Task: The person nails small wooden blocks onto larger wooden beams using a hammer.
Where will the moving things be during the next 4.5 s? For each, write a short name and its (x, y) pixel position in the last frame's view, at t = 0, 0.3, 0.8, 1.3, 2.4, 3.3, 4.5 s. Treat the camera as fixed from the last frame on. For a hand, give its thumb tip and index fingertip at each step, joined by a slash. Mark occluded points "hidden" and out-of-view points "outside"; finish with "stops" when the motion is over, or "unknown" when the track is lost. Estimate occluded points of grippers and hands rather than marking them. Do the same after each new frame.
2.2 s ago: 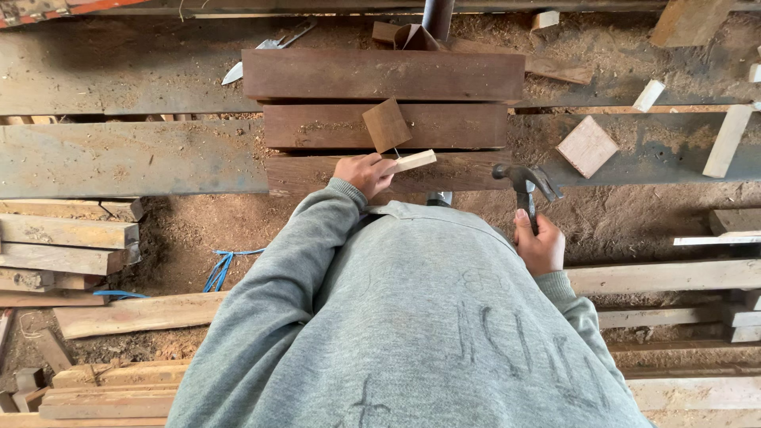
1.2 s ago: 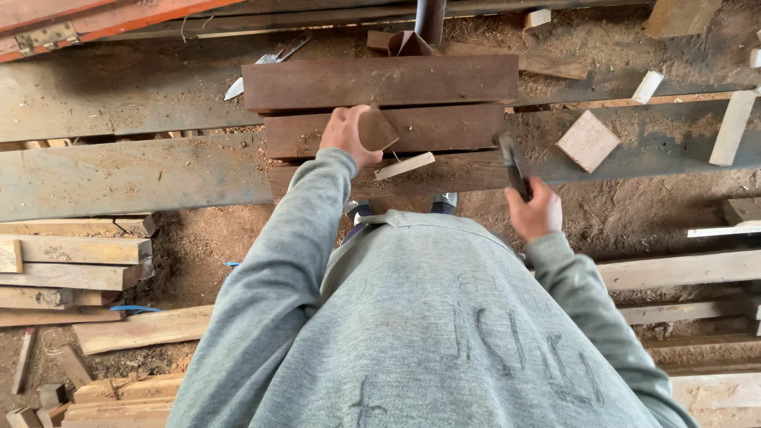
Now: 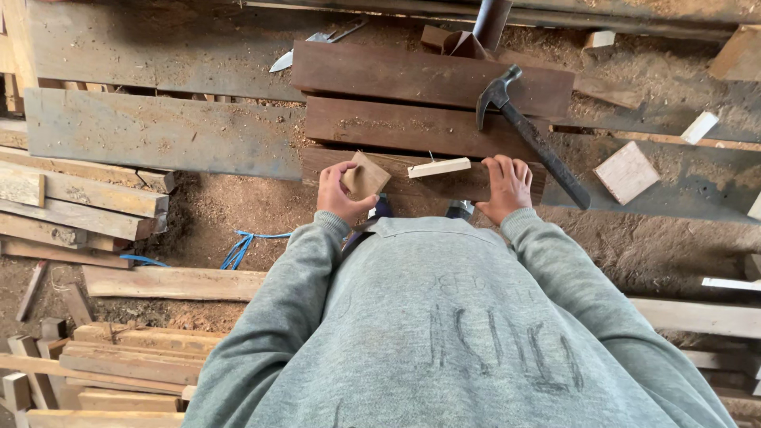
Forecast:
pale rectangular wood block with nail: (439, 168) (439, 168) (442, 176) (499, 195) (520, 194) (533, 194) (454, 139)
brown square wood block: (365, 177) (369, 178) (370, 180) (426, 162) (425, 180) (439, 167) hidden
left hand: (373, 198)/(352, 165) (376, 199)/(360, 164) (363, 187)/(375, 168) (431, 172)/(432, 155) (414, 202)/(433, 175) (429, 182)/(431, 147) (424, 152)/(434, 108)
right hand: (478, 207)/(486, 163) (473, 211)/(482, 167) (458, 187)/(458, 176) (504, 212)/(514, 202) (525, 205)/(528, 198) (536, 205)/(538, 198) (471, 140)/(464, 143)

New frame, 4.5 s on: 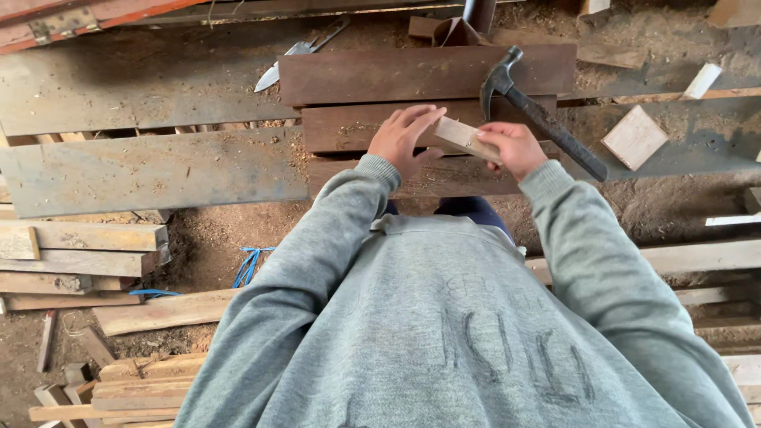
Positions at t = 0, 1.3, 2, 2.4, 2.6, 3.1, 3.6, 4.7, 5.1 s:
claw hammer with black handle: (539, 117) (539, 117) (519, 95) (515, 134) (500, 146) (514, 156) (502, 158) (491, 157) (494, 153)
pale rectangular wood block with nail: (467, 139) (438, 129) (432, 129) (429, 124) (433, 127) (425, 124) (423, 125) (432, 121) (431, 125)
left hand: (436, 155)/(441, 109) (420, 141)/(427, 113) (414, 144)/(422, 114) (411, 144)/(421, 110) (413, 142)/(416, 104) (412, 138)/(415, 106) (411, 138)/(412, 109) stops
right hand: (481, 133)/(473, 136) (455, 146)/(453, 115) (522, 114)/(524, 85) (509, 140)/(508, 127) (475, 153)/(482, 145) (461, 141)/(473, 123) (458, 141)/(467, 130) (451, 146)/(455, 124) (457, 146)/(463, 132)

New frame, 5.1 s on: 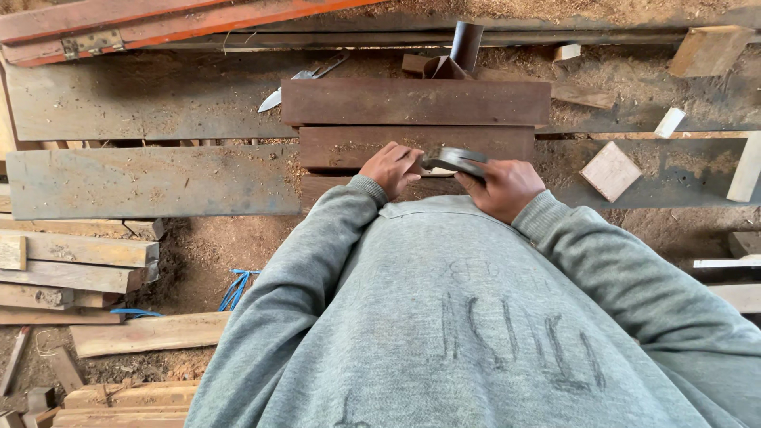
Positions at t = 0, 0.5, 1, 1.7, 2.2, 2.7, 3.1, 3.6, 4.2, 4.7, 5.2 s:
claw hammer with black handle: (496, 180) (512, 186) (505, 186) (502, 189) (506, 187) (498, 182) (499, 181) (503, 180) (500, 178) (508, 182) (510, 182)
pale rectangular wood block with nail: (434, 165) (435, 163) (440, 162) (444, 161) (445, 160) (449, 159) (449, 158) (447, 158) (440, 156) (456, 157) (458, 160)
left hand: (416, 178)/(419, 154) (417, 176)/(419, 150) (420, 176)/(423, 151) (421, 177)/(426, 150) (424, 176)/(426, 148) (427, 174)/(428, 146) (426, 175)/(427, 146) (426, 174)/(427, 145) (418, 177)/(415, 123) (425, 173)/(427, 145) (427, 181)/(425, 147)
right hand: (460, 179)/(465, 168) (456, 179)/(466, 167) (454, 180)/(466, 167) (457, 179)/(467, 163) (463, 179)/(472, 168) (462, 180)/(476, 171) (462, 176)/(471, 164) (466, 173)/(484, 165) (477, 180)/(468, 157) (479, 184)/(500, 177) (488, 187)/(504, 176)

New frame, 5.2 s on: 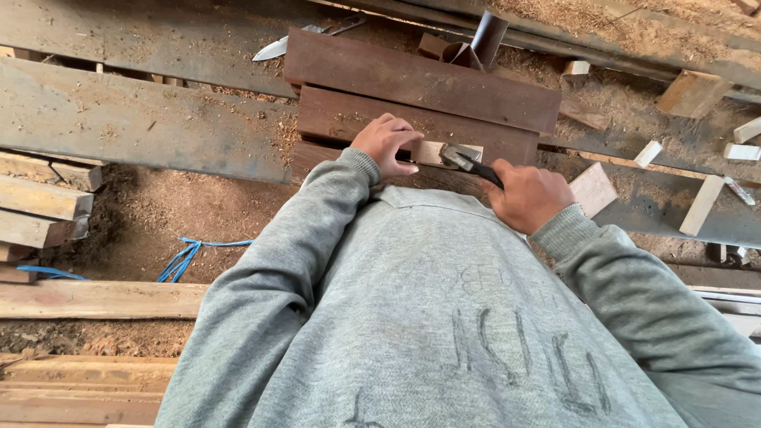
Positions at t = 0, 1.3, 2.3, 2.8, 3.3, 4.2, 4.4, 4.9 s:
claw hammer with black handle: (505, 183) (506, 182) (504, 171) (504, 176) (507, 169) (500, 178) (505, 168) (523, 161)
left hand: (414, 170)/(418, 136) (421, 139)/(419, 132) (423, 143)/(428, 135) (422, 145)/(426, 136) (422, 145)/(427, 135) (417, 140)/(427, 135) (414, 140)/(426, 135) (425, 124)/(428, 118)
right hand: (481, 184)/(497, 177) (489, 181)/(507, 181) (487, 172)/(502, 162) (485, 180)/(494, 163) (490, 176)/(498, 159) (484, 175)/(496, 169) (490, 173)/(498, 158) (505, 165)/(511, 152)

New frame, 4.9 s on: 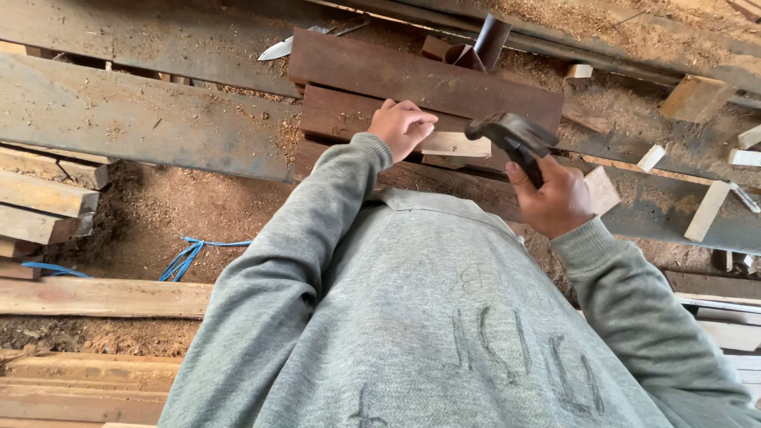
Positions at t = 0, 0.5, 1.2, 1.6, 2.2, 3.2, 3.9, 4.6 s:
claw hammer with black handle: (528, 165) (517, 193) (509, 193) (510, 195) (508, 196) (518, 189) (514, 194) (550, 198)
pale rectangular wood block with nail: (455, 144) (450, 159) (453, 160) (454, 161) (459, 159) (460, 159) (463, 155) (462, 148)
left hand: (430, 128)/(434, 122) (433, 156)/(438, 149) (430, 157)/(442, 151) (431, 153)/(440, 153) (435, 153)/(449, 149) (435, 152)/(441, 151) (436, 149)/(450, 148) (435, 150)/(443, 133)
right hand: (509, 170)/(516, 157) (498, 195)/(511, 191) (491, 195)/(509, 186) (493, 196)/(506, 186) (492, 191)/(502, 186) (509, 188)/(518, 182) (498, 196)/(508, 186) (528, 195)/(531, 188)

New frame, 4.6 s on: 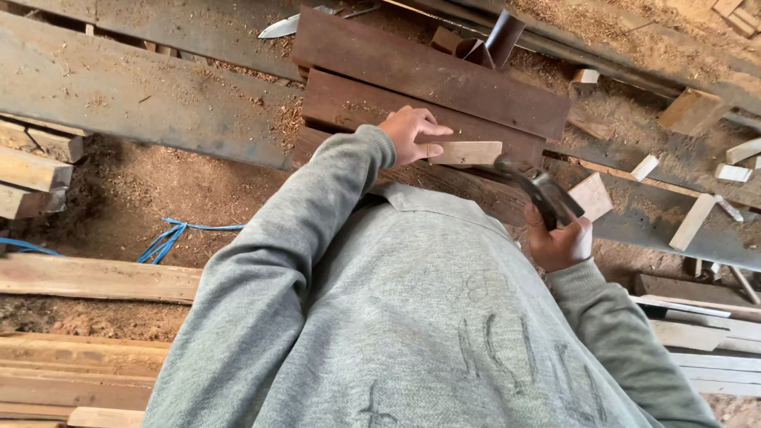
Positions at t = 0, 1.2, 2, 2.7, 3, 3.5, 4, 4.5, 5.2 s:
claw hammer with black handle: (549, 212) (529, 221) (528, 236) (548, 227) (550, 224) (548, 226) (531, 229) (524, 243) (531, 241)
pale rectangular wood block with nail: (465, 153) (444, 178) (461, 171) (461, 171) (461, 171) (461, 171) (461, 171) (448, 153) (424, 126)
left hand: (438, 153)/(447, 136) (436, 176)/(449, 170) (507, 288)/(501, 268) (553, 256)/(538, 229) (559, 253)/(542, 223) (562, 247)/(545, 215) (575, 252)/(563, 220) (449, 177)/(463, 136) (429, 130)/(429, 77)
right hand: (528, 207)/(532, 200) (520, 216)/(514, 230) (521, 233)/(513, 246) (540, 225)/(535, 243) (543, 222)/(535, 235) (541, 226)/(535, 241) (524, 226)/(519, 243) (516, 241)/(509, 259) (527, 238)/(517, 248)

